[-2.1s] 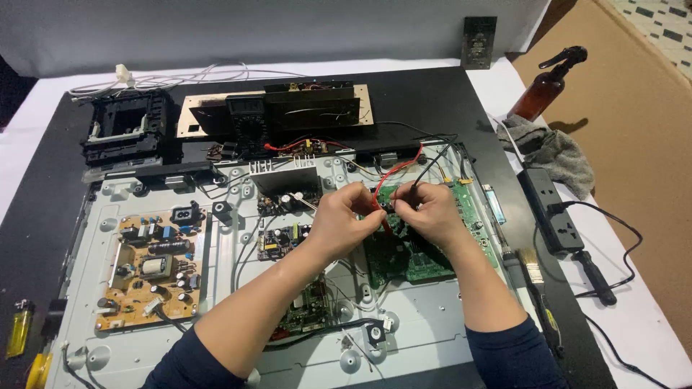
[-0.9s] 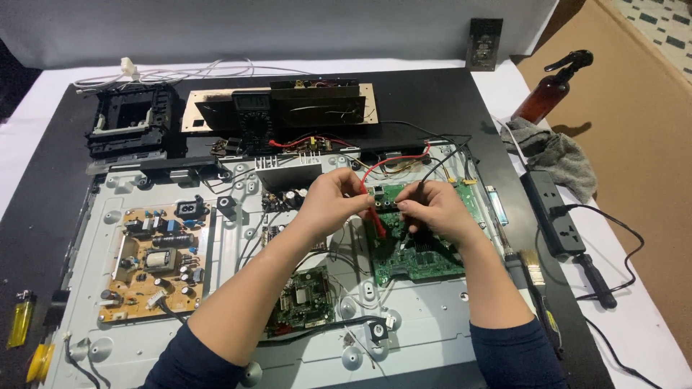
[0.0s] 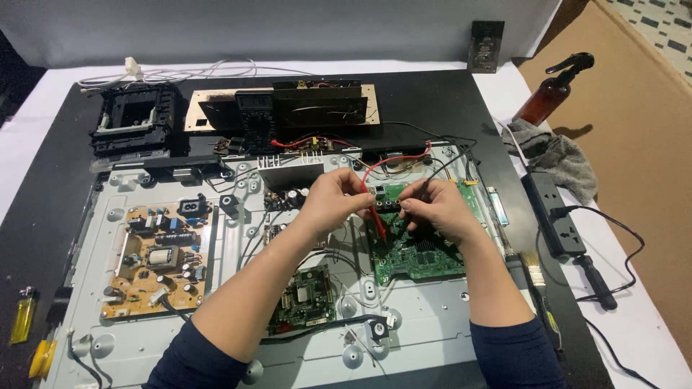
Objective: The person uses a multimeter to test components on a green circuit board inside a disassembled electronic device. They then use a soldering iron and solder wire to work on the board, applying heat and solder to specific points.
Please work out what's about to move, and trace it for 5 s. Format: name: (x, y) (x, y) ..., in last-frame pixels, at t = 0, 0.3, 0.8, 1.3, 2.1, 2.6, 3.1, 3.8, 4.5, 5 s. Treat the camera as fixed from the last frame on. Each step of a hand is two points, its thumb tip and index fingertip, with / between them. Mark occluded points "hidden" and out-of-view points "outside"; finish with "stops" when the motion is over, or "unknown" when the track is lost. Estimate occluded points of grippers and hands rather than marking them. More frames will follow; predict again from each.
red multimeter probe: (374, 214) (373, 214) (376, 214) (375, 213) (378, 217) (379, 217) (381, 218) (380, 220) (384, 223) (385, 223)
left hand: (374, 202)/(365, 194) (374, 201)/(363, 193) (379, 203)/(367, 198) (376, 202)/(364, 197) (376, 207)/(370, 200) (380, 209)/(371, 202) (381, 208)/(370, 203) (384, 210)/(372, 205) stops

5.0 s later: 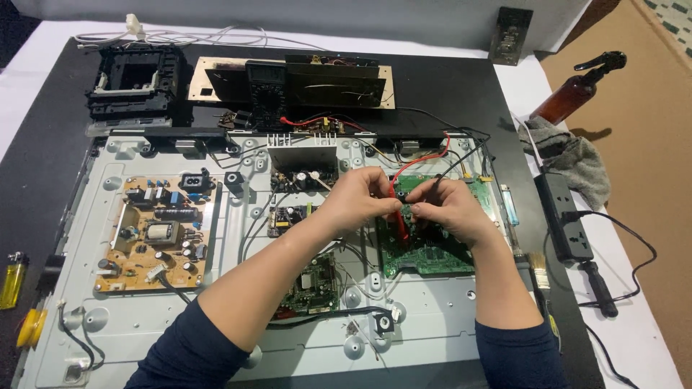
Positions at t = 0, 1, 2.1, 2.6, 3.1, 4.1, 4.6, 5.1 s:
red multimeter probe: (398, 215) (389, 211) (379, 206) stops
left hand: (400, 205)/(390, 197) (390, 200)/(381, 194) (380, 192)/(375, 186) (377, 192)/(375, 186) (376, 191)/(374, 185) (378, 193)/(376, 186) stops

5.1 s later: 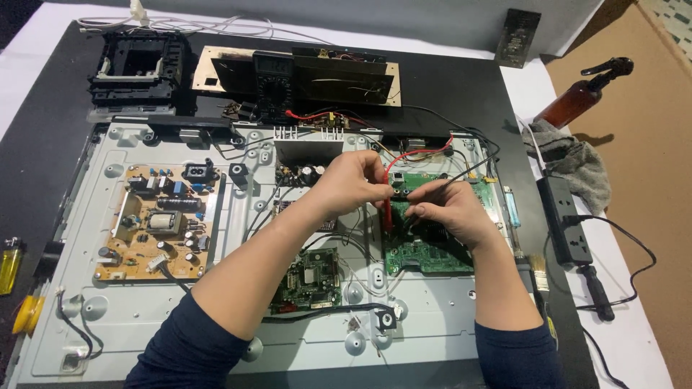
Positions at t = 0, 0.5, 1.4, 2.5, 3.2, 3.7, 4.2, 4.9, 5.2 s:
red multimeter probe: (386, 205) (388, 204) (389, 203) (382, 197) (384, 184) stops
black multimeter probe: (417, 216) (421, 211) (422, 211) (419, 207) (421, 194) stops
left hand: (389, 192)/(384, 185) (389, 190)/(383, 184) (391, 190)/(384, 183) (382, 182)/(377, 176) (382, 172)/(377, 167) (385, 177)/(377, 170) (387, 173)/(379, 166) stops
right hand: (412, 212)/(412, 196) (416, 204)/(416, 191) (415, 206)/(415, 192) (413, 204)/(413, 193) (427, 184)/(426, 176) (418, 192)/(418, 183) (423, 186)/(424, 177) (418, 190)/(419, 182) (423, 187)/(424, 180)

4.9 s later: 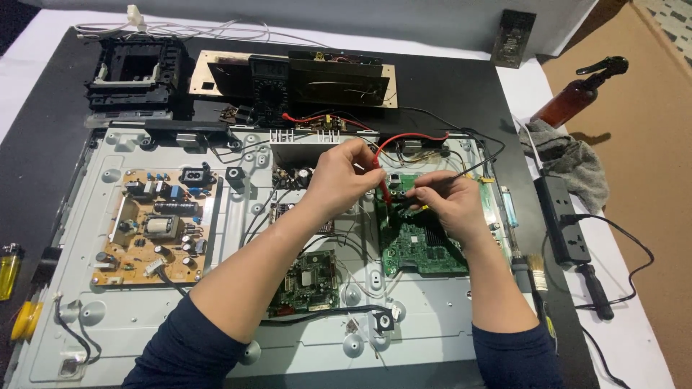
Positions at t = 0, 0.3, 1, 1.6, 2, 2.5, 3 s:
red multimeter probe: (383, 183) (383, 183) (383, 183) (383, 183) (384, 188) (385, 188) (374, 170)
left hand: (384, 172)/(376, 166) (382, 172)/(376, 166) (381, 172)/(375, 167) (382, 173)/(376, 168) (383, 178)/(378, 171) (384, 178)/(380, 170) (373, 160)/(367, 154)

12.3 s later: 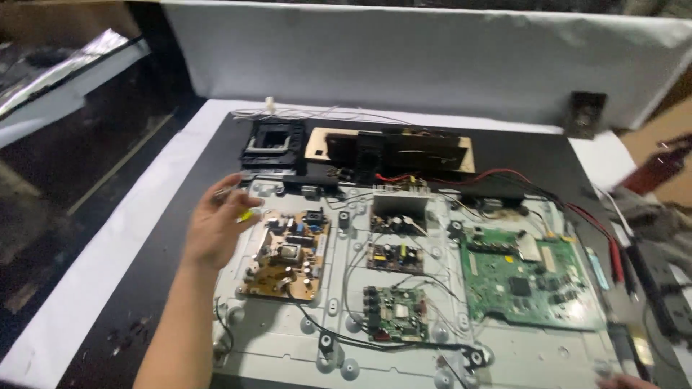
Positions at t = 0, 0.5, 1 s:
left hand: (242, 198)/(241, 179) (407, 180)/(428, 192) (390, 201)/(395, 218)

